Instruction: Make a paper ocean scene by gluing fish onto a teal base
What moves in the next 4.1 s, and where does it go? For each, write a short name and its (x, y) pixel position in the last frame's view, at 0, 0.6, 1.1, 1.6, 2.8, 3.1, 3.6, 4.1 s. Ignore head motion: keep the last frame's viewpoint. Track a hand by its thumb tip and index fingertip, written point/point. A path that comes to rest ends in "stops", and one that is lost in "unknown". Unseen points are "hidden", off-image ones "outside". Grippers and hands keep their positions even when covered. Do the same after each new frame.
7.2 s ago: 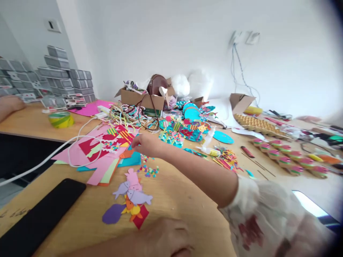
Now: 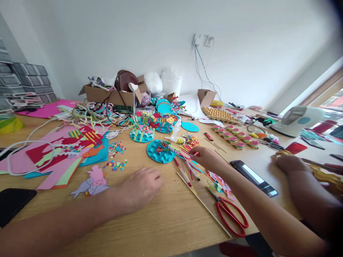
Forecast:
orange paper fish on green twisted stem: hidden hidden hidden (169, 136) (159, 149) (147, 162) (146, 147) (142, 138)
green dotted paper fish on twisted stem: hidden hidden hidden (177, 133) (171, 151) (179, 151) (196, 151) (209, 162)
red paper fish with yellow star and twisted stems: hidden hidden hidden (163, 134) (151, 147) (158, 149) (169, 151) (189, 168)
left hand: (155, 186)/(157, 191) (157, 178)/(160, 172) (146, 171)/(150, 169) (153, 158)/(157, 155) (155, 166)/(157, 160) (149, 166)/(150, 163) (141, 162)/(142, 158) (137, 155)/(136, 151)
right hand: (192, 156)/(189, 156) (173, 151)/(169, 146) (173, 141)/(169, 137) (169, 144)/(173, 145) (156, 161)/(157, 159) (167, 159)/(168, 161) (185, 161)/(181, 157) (195, 175)/(199, 177)

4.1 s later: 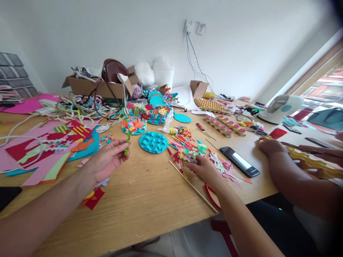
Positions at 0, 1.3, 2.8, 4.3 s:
orange paper fish on green twisted stem: (132, 128) (156, 134) (145, 157) (147, 148)
left hand: (128, 145)/(126, 141) (139, 156)/(138, 155) (139, 161)/(135, 159) (141, 163)/(139, 169)
right hand: (186, 162)/(191, 164) (143, 145)/(146, 147) (137, 158)/(136, 161) (140, 158)/(141, 160)

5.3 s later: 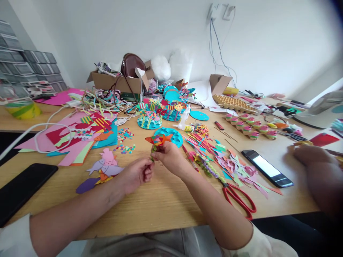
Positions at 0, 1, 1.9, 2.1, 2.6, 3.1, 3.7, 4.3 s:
orange paper fish on green twisted stem: (158, 142) (158, 137) (151, 137) (153, 133) (153, 136) (148, 140) (137, 143) (144, 150)
left hand: (153, 162)/(150, 169) (149, 164)/(148, 166) (152, 158)/(148, 156) (152, 158)/(148, 158) (149, 158)/(146, 157) (148, 159)/(144, 154) (144, 159)/(135, 154) (141, 160)/(137, 162)
right hand: (153, 155)/(155, 155) (152, 150)/(153, 152) (142, 151)/(149, 151) (143, 148)/(151, 149) (144, 150)/(148, 149) (141, 154)/(147, 153) (211, 165)/(210, 167) (221, 163)/(219, 167)

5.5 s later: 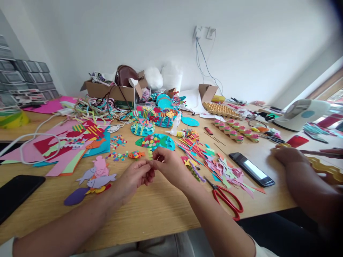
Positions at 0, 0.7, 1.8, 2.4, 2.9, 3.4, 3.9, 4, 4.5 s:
green dotted paper fish on twisted stem: (150, 143) (146, 152) (147, 138) (146, 139) (143, 149) (150, 158) (147, 147) (147, 147) (148, 145)
left hand: (155, 164)/(153, 169) (150, 167)/(147, 172) (150, 164)/(147, 170) (149, 166)/(146, 173) (149, 167)/(146, 170) (145, 169)/(142, 172) (144, 170)/(144, 172) (143, 169)/(144, 171) (146, 169)/(147, 173)
right hand: (150, 162)/(153, 162) (153, 166)/(150, 168) (146, 163)/(149, 160) (144, 161)/(148, 162) (144, 163)/(149, 166) (143, 164)/(143, 166) (143, 165)/(148, 166) (142, 165)/(147, 166) (144, 162)/(149, 165)

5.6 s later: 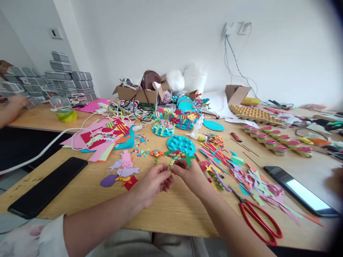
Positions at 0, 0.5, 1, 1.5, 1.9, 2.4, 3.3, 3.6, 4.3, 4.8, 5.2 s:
green dotted paper fish on twisted stem: (178, 156) (180, 155) (175, 154) (170, 153) (170, 152) (170, 152) (163, 156) (165, 156) (164, 159) stops
red paper fish with yellow star and twisted stems: (207, 167) (207, 167) (207, 167) (207, 167) (207, 167) (207, 167) (207, 167) (209, 168) (214, 173) (216, 157) (189, 164)
pile of pink and lavender paper fish cutouts: (125, 166) (125, 166) (125, 166) (125, 166) (124, 169) (120, 168) (112, 167) stops
left hand: (175, 171)/(172, 174) (174, 170)/(171, 172) (152, 173)/(149, 174) (122, 167)/(126, 170) (119, 165)/(128, 164) unknown
right hand: (169, 166)/(171, 166) (167, 165)/(173, 171) (169, 164)/(172, 167) (169, 165)/(168, 167) (169, 165)/(169, 168) (168, 166)/(169, 169) (171, 172)/(167, 175) (206, 171)/(204, 174) (220, 177)/(221, 185) (214, 166)/(217, 172) (183, 158)/(189, 164)

